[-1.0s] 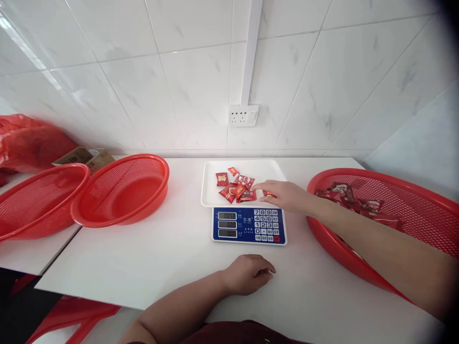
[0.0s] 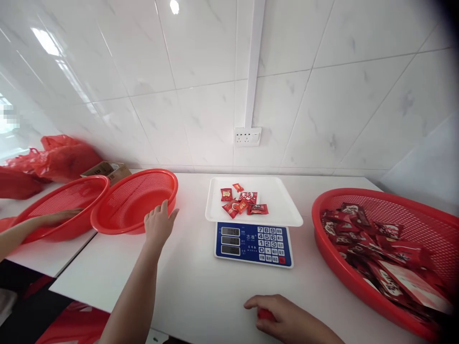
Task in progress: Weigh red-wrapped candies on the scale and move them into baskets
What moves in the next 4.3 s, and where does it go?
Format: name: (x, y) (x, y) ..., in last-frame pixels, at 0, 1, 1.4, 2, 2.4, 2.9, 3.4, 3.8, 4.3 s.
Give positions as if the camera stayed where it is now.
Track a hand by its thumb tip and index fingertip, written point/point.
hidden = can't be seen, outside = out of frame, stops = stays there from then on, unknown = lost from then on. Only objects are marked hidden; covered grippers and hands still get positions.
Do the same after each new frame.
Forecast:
small red-orange candy: (265, 314) (258, 301) (259, 300) (257, 298) stops
pair of red candies with pale emblems: (229, 201) (233, 202) (213, 190) (177, 199) stops
orange-red wrapped candy: (242, 205) (242, 205) (242, 205) (242, 205) (231, 202) (173, 206) stops
red candy with white lettering: (249, 198) (249, 198) (249, 198) (249, 198) (249, 198) (249, 198) (251, 197) (266, 196) (269, 192)
left hand: (175, 208)/(167, 200) (232, 209)/(234, 201) (210, 196)/(210, 191) (231, 206)/(229, 199) (227, 205)/(230, 202) (255, 219)/(251, 186) (254, 200)/(254, 198) (257, 198)/(275, 190) (258, 199)/(269, 183)
right hand: (261, 322)/(243, 309) (251, 306)/(240, 295) (251, 303)/(241, 294) (249, 303)/(240, 293) (251, 303)/(241, 292) (249, 301)/(241, 291) (250, 302)/(240, 290) (252, 303)/(241, 284) (253, 302)/(241, 288)

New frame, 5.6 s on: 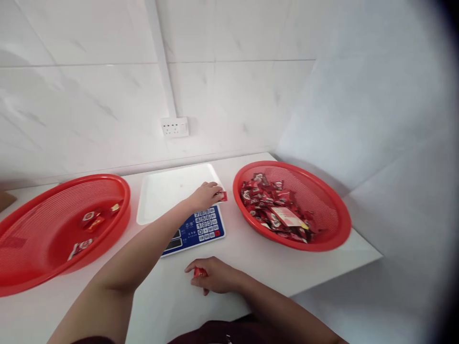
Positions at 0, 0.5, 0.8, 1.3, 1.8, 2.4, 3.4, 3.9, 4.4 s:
small red-orange candy: (200, 272) (202, 271) (195, 250) (265, 194) hidden hidden hidden hidden hidden
red candy with dark label: (221, 197) (156, 183) hidden hidden hidden hidden hidden hidden hidden
red packet with pale pattern: hidden hidden hidden hidden hidden hidden hidden (264, 191) (193, 194)
left hand: (222, 194)/(225, 196) (158, 182)/(157, 183) (112, 212)/(107, 202) (202, 276)/(209, 265) (264, 244)/(273, 222) (268, 243)/(273, 227) (264, 229)/(267, 220) (267, 190)/(261, 185) (190, 193)/(199, 188)
right hand: (194, 283)/(185, 274) (195, 283)/(187, 276) (188, 259)/(180, 241) (261, 202)/(256, 182) (279, 208)/(269, 200) (285, 239)/(261, 222) (282, 184)/(278, 172) (278, 184)/(273, 168) (272, 184)/(271, 176)

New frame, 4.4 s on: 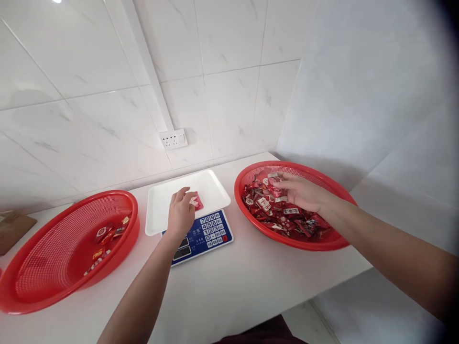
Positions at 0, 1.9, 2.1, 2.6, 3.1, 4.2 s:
left hand: (192, 201)/(200, 196) (212, 297)/(220, 284) (213, 293)/(220, 281) (222, 297)/(230, 284) (218, 297)/(225, 282) (214, 299)/(223, 283)
right hand: (271, 184)/(270, 177) (283, 214)/(272, 208) (283, 201)/(275, 190) (277, 233)/(261, 222) (277, 210)/(274, 210) (270, 197)/(276, 200)

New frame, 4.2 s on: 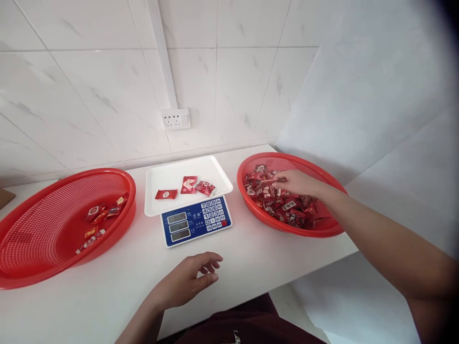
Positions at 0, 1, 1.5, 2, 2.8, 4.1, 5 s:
dark red packet with gold characters: hidden (180, 238) (191, 266) (195, 264) (211, 256) (205, 261) (200, 264)
dark red packet with white circle: hidden (203, 194) (235, 191) (267, 188) (297, 191) (230, 165) (254, 181)
red packet with large gold character: hidden hidden hidden hidden hidden (227, 174) (185, 193)
left hand: (217, 276)/(223, 262) (183, 238)/(186, 229) (194, 267)/(198, 263) (205, 264)/(207, 262) (214, 257)/(217, 254) (209, 262)/(210, 261) (203, 266)/(205, 265)
right hand: (273, 186)/(278, 189) (201, 179)/(201, 176) unknown

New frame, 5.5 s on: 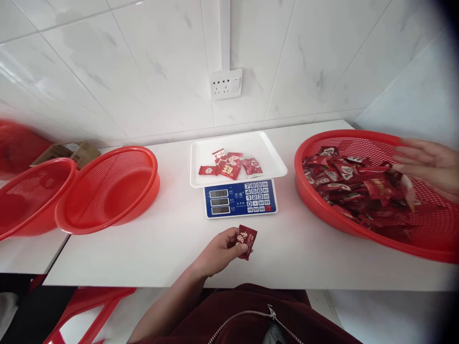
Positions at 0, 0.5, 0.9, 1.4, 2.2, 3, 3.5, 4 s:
pink and white paper card: (409, 191) (438, 187) (423, 170) (439, 177) (411, 208) stops
red packet with white characters: hidden hidden hidden hidden (369, 162) (233, 170) stops
left hand: (251, 245)/(250, 243) (255, 241)/(257, 240) (256, 242)/(258, 242) (256, 242)/(258, 241) (261, 245)/(260, 245) (244, 249)/(241, 246) (256, 245)/(252, 246) (258, 241)/(256, 244)

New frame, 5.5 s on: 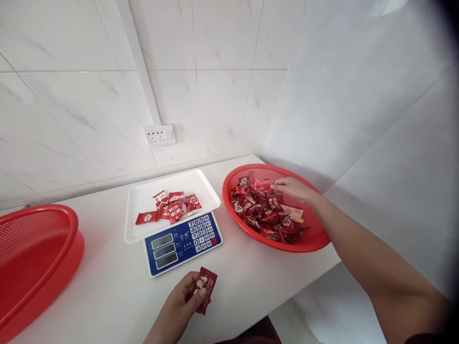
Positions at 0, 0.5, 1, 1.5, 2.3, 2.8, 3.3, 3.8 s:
dark red packet with gold characters: (205, 289) (196, 276) (187, 263) (188, 275) (160, 291) (205, 301) (243, 237) (254, 227)
bright red-orange snack packet: (263, 186) (212, 259) (200, 277) (198, 292) (180, 212) stops
left hand: (207, 285)/(209, 280) (197, 258)/(218, 266) (201, 282)/(199, 286) (187, 285)/(197, 302) (161, 294)/(172, 301) (204, 319)/(206, 288) (179, 268)/(181, 258) (186, 211)/(187, 207)
right hand: (267, 187)/(275, 193) (230, 246)/(212, 245) (199, 282)/(195, 279) (197, 289)/(202, 292) (187, 220)/(185, 211) (204, 305)/(195, 289) (240, 244)/(243, 236) (254, 233)/(257, 227)

